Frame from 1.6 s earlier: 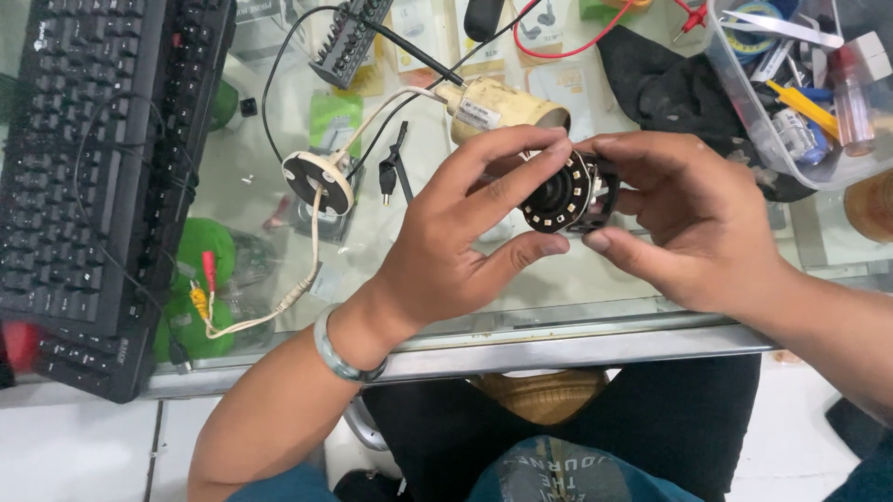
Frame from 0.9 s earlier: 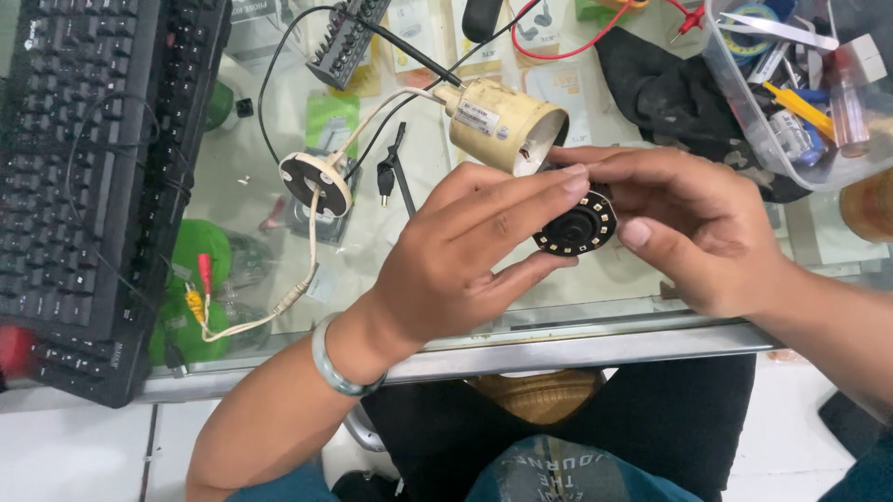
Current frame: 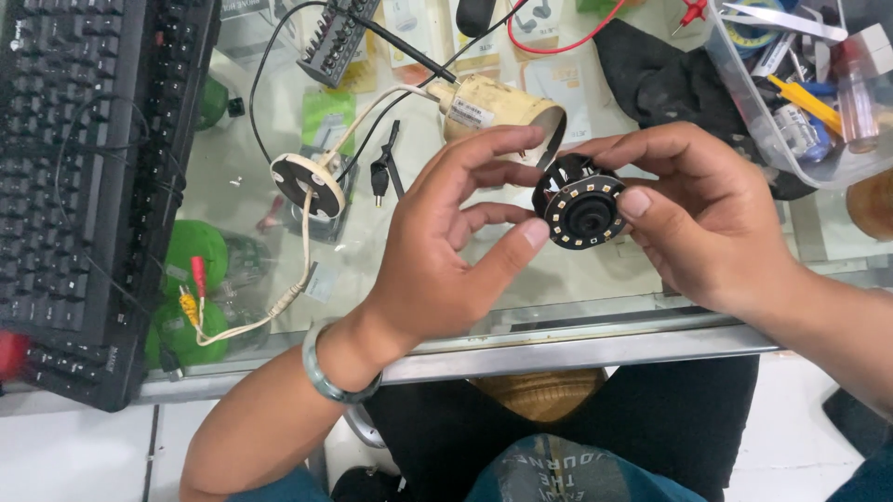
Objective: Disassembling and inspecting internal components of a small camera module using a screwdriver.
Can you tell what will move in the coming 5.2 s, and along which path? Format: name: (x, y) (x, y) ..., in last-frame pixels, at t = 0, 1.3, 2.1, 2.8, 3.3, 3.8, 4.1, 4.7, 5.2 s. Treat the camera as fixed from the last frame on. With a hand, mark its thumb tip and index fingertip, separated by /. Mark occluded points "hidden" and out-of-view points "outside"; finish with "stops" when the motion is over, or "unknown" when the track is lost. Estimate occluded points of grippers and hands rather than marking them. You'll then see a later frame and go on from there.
black camera module with LED ring: (580, 204) (591, 230) (598, 244) (600, 267) (624, 280) (609, 270) (603, 258) (591, 233) (567, 217)
left hand: (541, 225)/(530, 141) (558, 271)/(554, 255) (575, 300)/(574, 264) (565, 262)/(595, 259) (576, 306)/(602, 297) (590, 339)/(576, 250) (582, 323)/(570, 239) (563, 272)/(566, 237) (545, 239)/(545, 213)
right hand: (629, 200)/(608, 163) (644, 262)/(657, 223) (641, 267)/(651, 228) (630, 292)/(633, 236) (668, 313)/(661, 251) (633, 324)/(644, 209) (634, 312)/(636, 205) (614, 287)/(624, 198) (606, 248)/(600, 183)

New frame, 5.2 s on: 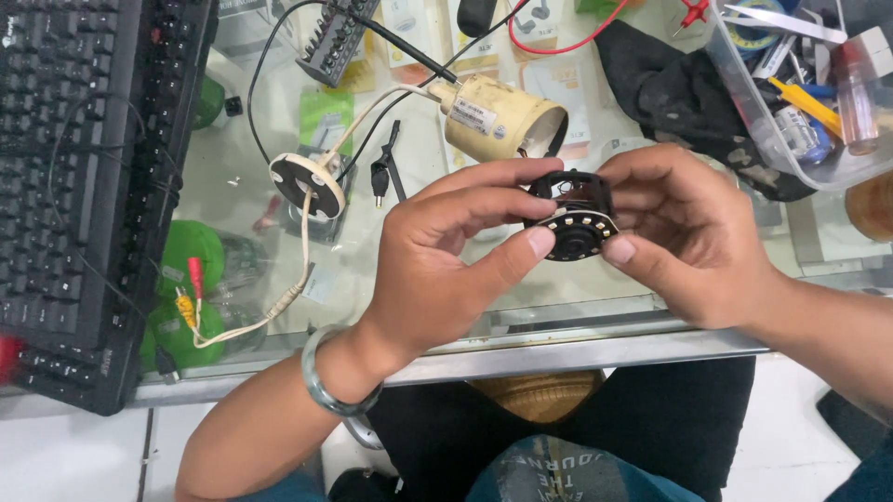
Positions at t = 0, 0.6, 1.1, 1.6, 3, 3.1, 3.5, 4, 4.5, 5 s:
black camera module with LED ring: (572, 215) (576, 211) (575, 204) (571, 209) (568, 223) (568, 226) (581, 261) (584, 264) (604, 263) (599, 275)
left hand: (552, 237)/(552, 211) (544, 231)/(556, 213) (548, 217)/(553, 178) (544, 218)/(547, 182) (529, 209)/(557, 197) (528, 210)/(559, 197) (548, 227)/(578, 220) (547, 225)/(580, 220) (585, 286)/(581, 243) (596, 351)/(565, 259)
right hand: (611, 247)/(604, 181) (611, 252)/(614, 188) (622, 214)/(604, 179) (618, 221)/(597, 184) (598, 272)/(639, 209) (586, 283)/(617, 225) (596, 290)/(622, 232) (605, 305)/(619, 237) (631, 304)/(652, 234) (624, 312)/(651, 242)

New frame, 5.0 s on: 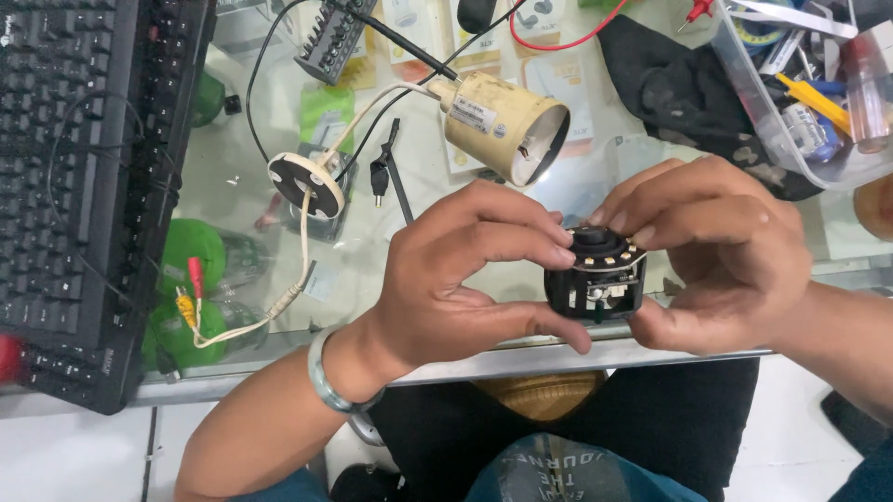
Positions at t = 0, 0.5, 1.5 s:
left hand: (593, 351)/(560, 258) (589, 329)/(567, 254) (579, 326)/(589, 264)
right hand: (622, 311)/(649, 240) (615, 294)/(641, 234) (613, 313)/(635, 251)

